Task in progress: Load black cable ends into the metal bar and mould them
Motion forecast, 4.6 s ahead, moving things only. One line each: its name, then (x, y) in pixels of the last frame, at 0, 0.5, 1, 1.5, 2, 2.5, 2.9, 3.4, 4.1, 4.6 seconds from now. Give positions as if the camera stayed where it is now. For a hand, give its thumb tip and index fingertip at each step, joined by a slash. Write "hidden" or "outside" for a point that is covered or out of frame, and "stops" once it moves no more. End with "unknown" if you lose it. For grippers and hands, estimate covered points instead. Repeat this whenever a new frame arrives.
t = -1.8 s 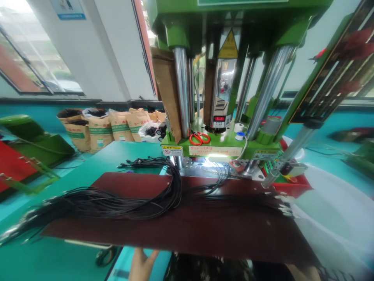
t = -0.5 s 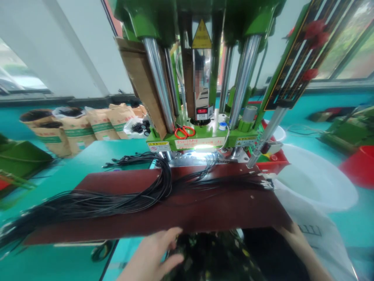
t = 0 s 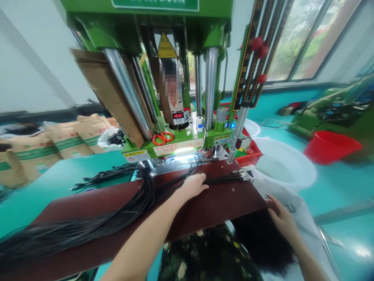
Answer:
small bunch of black cables: (213, 181) (211, 166) (217, 171) (230, 173) (232, 174) (231, 187) (226, 198) (230, 187) (212, 220) (224, 230)
left hand: (208, 186)/(205, 182) (203, 173)/(200, 179) (206, 181)/(201, 189) (229, 169)/(226, 174) (233, 168)/(226, 173) (228, 178)/(224, 186) (221, 184)/(217, 183) (222, 187)/(221, 189) (218, 214)/(219, 219) (231, 221)/(234, 236)
right hand: (269, 208)/(265, 195) (269, 199)/(264, 190) (237, 165)/(235, 155) (242, 165)/(243, 166) (250, 162)/(254, 168) (248, 179)/(242, 179) (251, 191)/(244, 191) (249, 176)/(243, 170) (207, 205)/(199, 201) (216, 190)/(210, 188)

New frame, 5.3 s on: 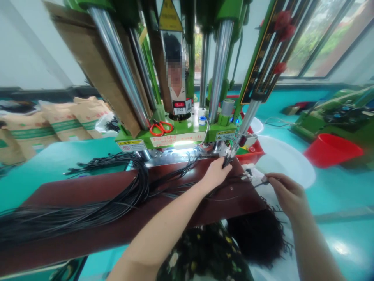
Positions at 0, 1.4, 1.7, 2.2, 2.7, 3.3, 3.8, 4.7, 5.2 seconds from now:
slotted metal bar: (210, 156) (210, 156) (210, 156) (210, 156) (205, 160) (223, 177) (221, 176) (221, 178) (218, 179)
small bunch of black cables: (219, 172) (224, 195) (221, 211) (217, 213) (200, 211) (211, 215) (214, 213) (211, 214) (209, 217)
single black cable: (257, 185) (242, 176) hidden hidden hidden hidden hidden hidden hidden
left hand: (232, 167)/(230, 169) (235, 183)/(231, 190) (235, 197)/(232, 205) (229, 195)/(227, 202) (206, 184)/(205, 191) (228, 198)/(224, 204) (229, 199)/(226, 203) (226, 192)/(219, 198) (218, 186)/(217, 195)
right hand: (269, 180)/(267, 176) (254, 165)/(247, 157) (221, 181)/(209, 177) (209, 177)/(202, 173) (211, 164)/(208, 162) (231, 186)/(224, 181) (231, 188)/(224, 182) (231, 188)/(225, 181) (227, 190)/(222, 183)

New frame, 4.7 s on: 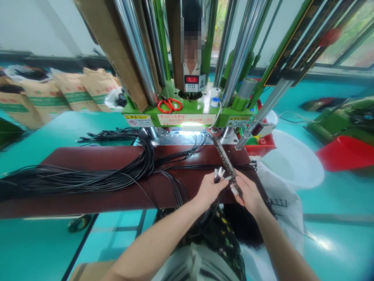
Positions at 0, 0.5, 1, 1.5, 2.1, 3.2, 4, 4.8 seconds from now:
slotted metal bar: (227, 165) (223, 166) (224, 168) (219, 168) (220, 173) (221, 172) (224, 169) (221, 172)
small bunch of black cables: (213, 197) (210, 199) (209, 199) (207, 199) (205, 200) (199, 202) (198, 205) (207, 197)
left hand: (230, 179)/(222, 184) (223, 172)/(221, 181) (224, 175)/(222, 185) (223, 174)/(219, 185) (217, 173)/(213, 183) (195, 165)/(202, 172) (177, 161)/(179, 168) (210, 166)/(207, 174)
right hand: (236, 176)/(230, 168) (232, 177)/(226, 170) (232, 177)/(227, 168) (229, 180)/(224, 170) (229, 180)/(224, 171) (229, 180)/(225, 170) (232, 178)/(228, 169) (229, 179)/(225, 171)

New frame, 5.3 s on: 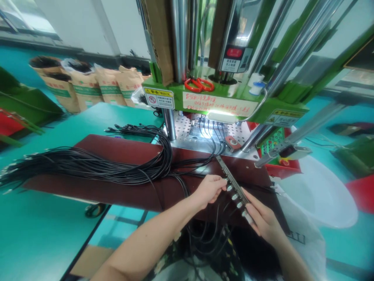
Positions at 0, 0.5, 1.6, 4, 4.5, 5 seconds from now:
slotted metal bar: (235, 187) (239, 188) (244, 189) (238, 186) stops
small bunch of black cables: (219, 214) (221, 213) (218, 197) hidden hidden hidden
small bunch of black cables: (210, 157) (210, 157) (210, 157) (213, 143) (212, 135) (223, 154)
left hand: (229, 180)/(224, 189) (216, 169)/(213, 177) (211, 160)/(211, 159) (219, 136)/(220, 135) (216, 129)/(221, 126) (229, 143)/(232, 146)
right hand: (246, 202)/(240, 190) (249, 200)/(242, 189) (252, 203)/(248, 197) unknown

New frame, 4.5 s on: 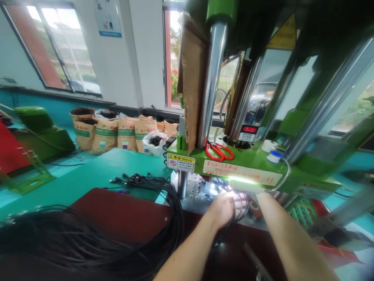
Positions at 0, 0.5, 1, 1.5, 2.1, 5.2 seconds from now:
slotted metal bar: (257, 264) (257, 264) (257, 264) (257, 264) outside hidden
slotted metal bar: hidden (246, 195) (255, 212) (261, 232) (257, 236) hidden
small bunch of black cables: (235, 209) (253, 241) outside (174, 246) (152, 198) hidden
left hand: (234, 192)/(238, 187) (252, 213)/(258, 221) (220, 250)/outside unknown

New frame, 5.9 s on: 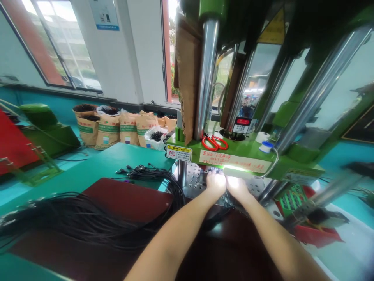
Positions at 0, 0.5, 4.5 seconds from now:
small bunch of black cables: (222, 209) (223, 208) (212, 216)
left hand: (224, 179)/(223, 177) (221, 174)/(221, 173) outside/(135, 264)

